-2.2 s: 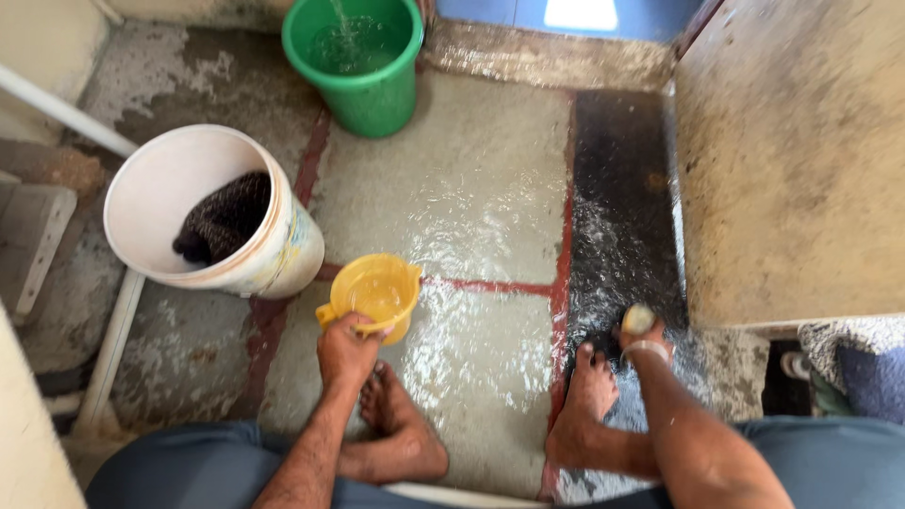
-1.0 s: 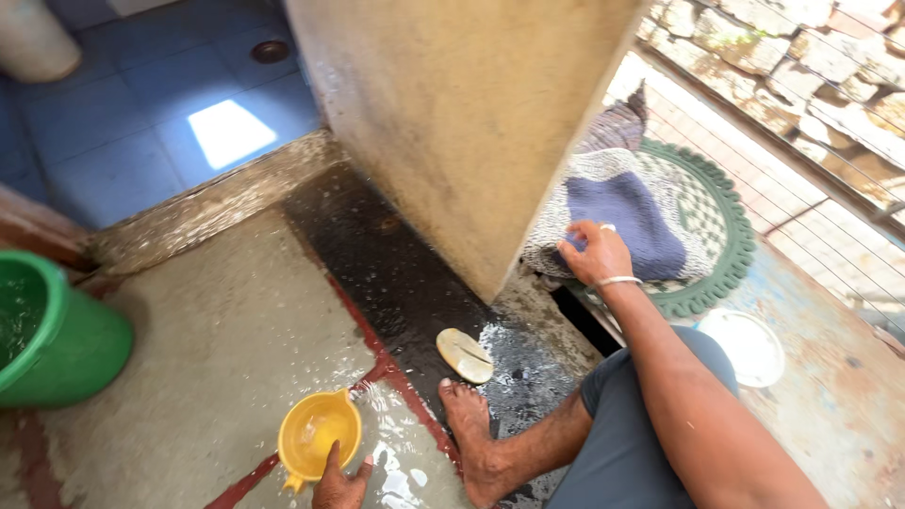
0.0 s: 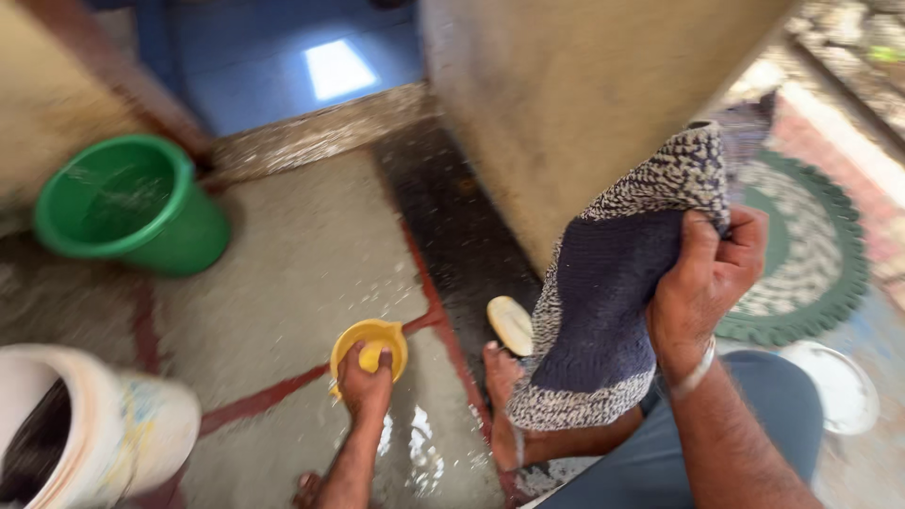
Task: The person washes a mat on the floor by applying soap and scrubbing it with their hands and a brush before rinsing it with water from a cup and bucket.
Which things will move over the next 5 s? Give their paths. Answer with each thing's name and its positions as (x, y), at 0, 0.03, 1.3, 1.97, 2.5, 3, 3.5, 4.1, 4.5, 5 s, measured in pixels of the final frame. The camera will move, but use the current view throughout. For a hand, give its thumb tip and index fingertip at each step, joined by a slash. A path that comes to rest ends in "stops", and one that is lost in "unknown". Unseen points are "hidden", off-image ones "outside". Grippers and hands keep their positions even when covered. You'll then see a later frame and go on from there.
yellow plastic mug: (369, 353) (371, 352) (393, 431) stops
navy mat with speckled border: (615, 290) (595, 290) (328, 260) (304, 259) (347, 228) (334, 299) (334, 299) (360, 294) (346, 291) (253, 329)
left hand: (389, 350)/(362, 341) (382, 352)/(352, 344) (371, 456)/(357, 449) (213, 295)/(255, 314) (230, 285)/(239, 266) (226, 339)/(174, 327) (231, 306)/(203, 299) (242, 322)/(215, 310) (253, 321)/(228, 309) (269, 302)/(246, 286)
right hand: (696, 210)/(697, 223) (670, 211)/(671, 222) (276, 183)/(287, 176) (295, 173)/(274, 154) (386, 148)/(390, 144) (343, 165)/(346, 151) (372, 278)/(372, 258) (476, 280)/(493, 274) (495, 290)/(506, 286) (421, 383)/(425, 363)

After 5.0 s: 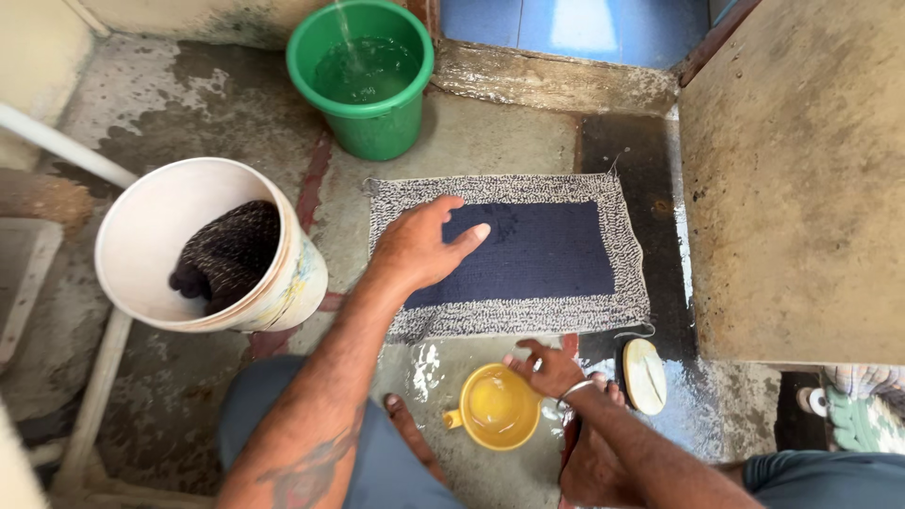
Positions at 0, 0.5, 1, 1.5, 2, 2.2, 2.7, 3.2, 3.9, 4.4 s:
yellow plastic mug: (499, 406) (518, 390) (534, 380) (536, 385) (536, 385) (536, 385) (542, 376) (534, 277) (467, 211) (483, 136)
left hand: (485, 231)/(457, 201) (473, 234)/(445, 204) (465, 237)/(437, 208) (480, 238)/(460, 223) (489, 163)/(511, 177) (509, 167)/(524, 178) (461, 244)/(444, 220) (478, 323)/(485, 236) (428, 211)/(427, 187) (422, 137)/(427, 89)
right hand: (518, 362)/(526, 345) (544, 376)/(546, 359) (552, 345)/(562, 334) (533, 324)/(521, 324) (511, 161)/(487, 170) (511, 171)/(490, 167) (522, 416)/(523, 398) (566, 325)/(541, 314) (509, 268)/(476, 238) (513, 190)/(510, 202)

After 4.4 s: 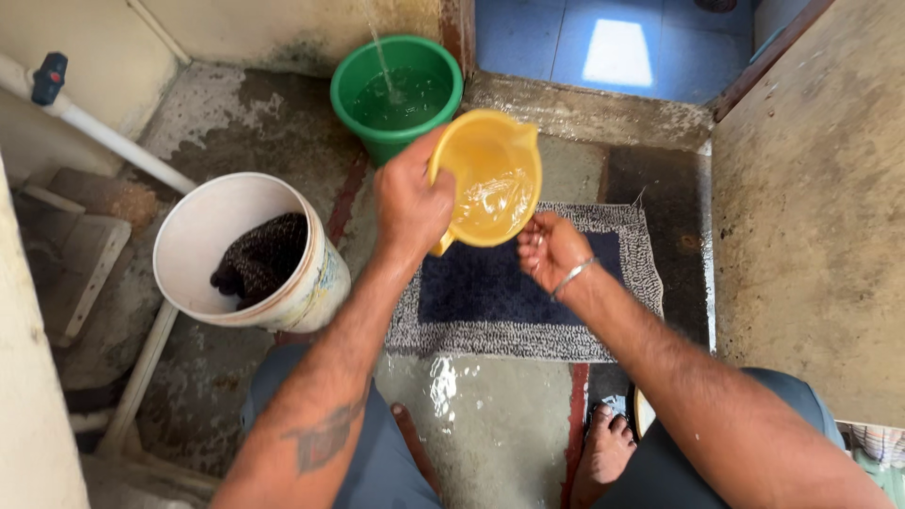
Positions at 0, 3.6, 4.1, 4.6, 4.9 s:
yellow plastic mug: (485, 178) hidden (750, 130) (538, 159) (460, 170)
right hand: (536, 217)/(532, 228) (677, 52)/(679, 74) (628, 180)/(633, 192) (605, 151)/(603, 158) (653, 171)/(649, 189)

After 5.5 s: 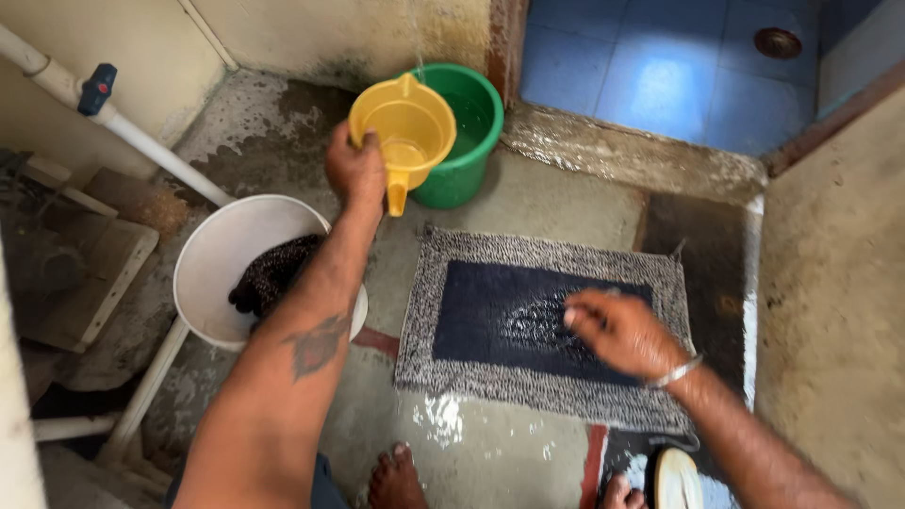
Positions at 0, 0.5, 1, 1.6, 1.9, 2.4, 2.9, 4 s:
yellow plastic mug: (403, 130) (401, 124) (448, 137) (433, 165) (469, 368) (514, 437) stops
left hand: (371, 131)/(359, 117) (441, 122)/(435, 104) (438, 137)/(435, 141) (410, 181)/(418, 174) (450, 380)/(452, 368) (545, 366)/(539, 348) (518, 328)/(497, 285) outside
right hand: (567, 320)/(567, 304) (574, 363)/(567, 340) (583, 391)/(576, 368) (572, 354)/(562, 308) (569, 369)/(567, 332) (564, 371)/(555, 340) (607, 343)/(592, 310) outside

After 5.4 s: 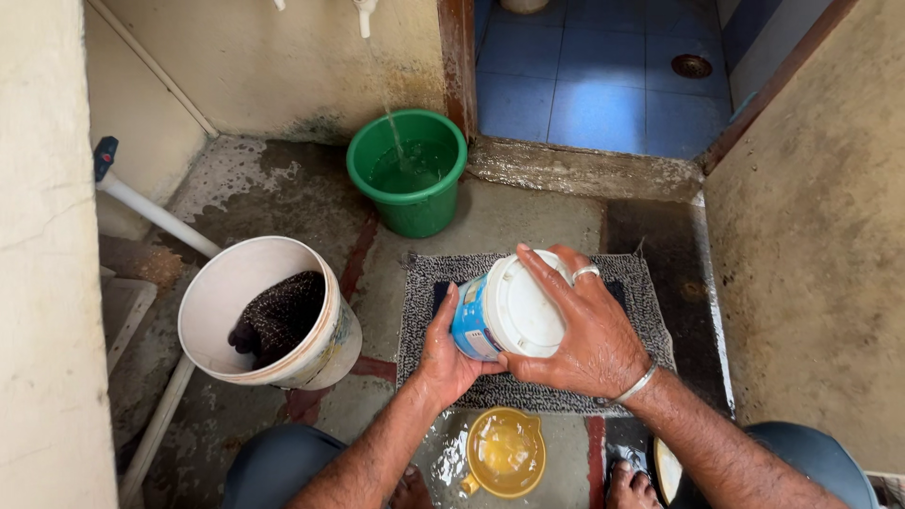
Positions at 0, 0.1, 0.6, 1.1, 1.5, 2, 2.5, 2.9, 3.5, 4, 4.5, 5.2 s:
blue and white detergent tub: (488, 317) (490, 316) (495, 313) (499, 314) (500, 313) (508, 315) (511, 317) (518, 352) (526, 359) (519, 341) (542, 348) (542, 343)
white round lid: (530, 304) (532, 303) (536, 299) (543, 301) (546, 300) (573, 301) (583, 299) (764, 245) (539, 281) (514, 279) (523, 287) (511, 288)
left hand: (447, 287)/(499, 294) (448, 286)/(499, 294) (453, 288)/(504, 296) (457, 289)/(505, 297) (457, 287)/(504, 292) (453, 286)/(506, 292) (449, 287)/(496, 288) (446, 297)/(510, 286) (451, 301)/(509, 298) (457, 300)/(494, 296) (484, 305)/(516, 310) (489, 308)/(509, 304)
right hand: (511, 366)/(525, 244) (508, 367)/(524, 244) (516, 362)/(532, 243) (522, 366)/(537, 245) (522, 363)/(541, 245) (562, 361)/(556, 245) (590, 363)/(564, 248) (868, 274)/(726, 193) (576, 260)/(540, 285) (554, 381)/(540, 365) (543, 387)/(524, 354) (555, 376)/(553, 340)

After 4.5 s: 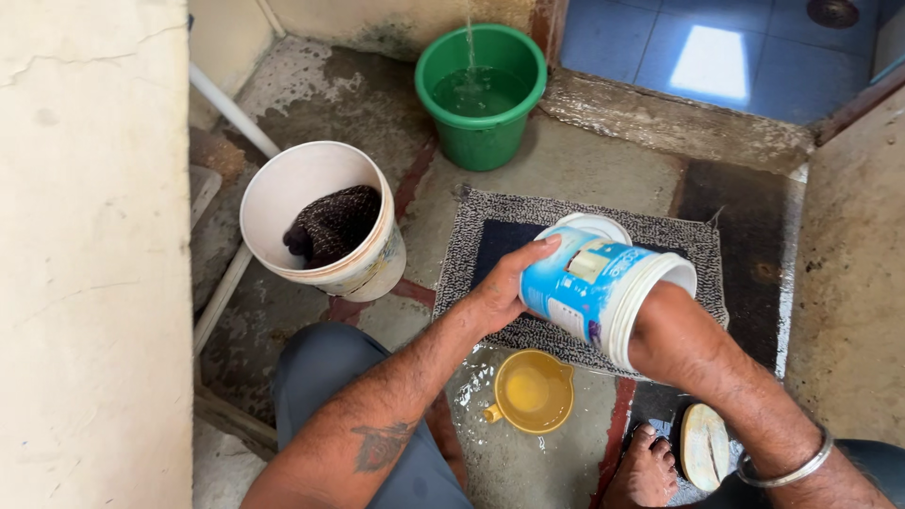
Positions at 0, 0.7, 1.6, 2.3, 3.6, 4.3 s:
blue and white detergent tub: (601, 294) (602, 289) (598, 287) (561, 253) (456, 142) (449, 138)
white round lid: (593, 228) (580, 226) (572, 223) (535, 202) hidden hidden
small white scoop: hidden hidden hidden (636, 237) (737, 185) (688, 197)
left hand: (549, 239)/(577, 252) (554, 241)/(571, 245) (548, 238)/(563, 246) (495, 216)/(538, 228) (366, 152)/(426, 141) (360, 154)/(421, 139)
right hand: (599, 331)/(585, 295) (607, 326)/(612, 289) (606, 303)/(619, 280) (661, 242)/(675, 215) (757, 192)/(775, 181) (699, 202)/(712, 187)

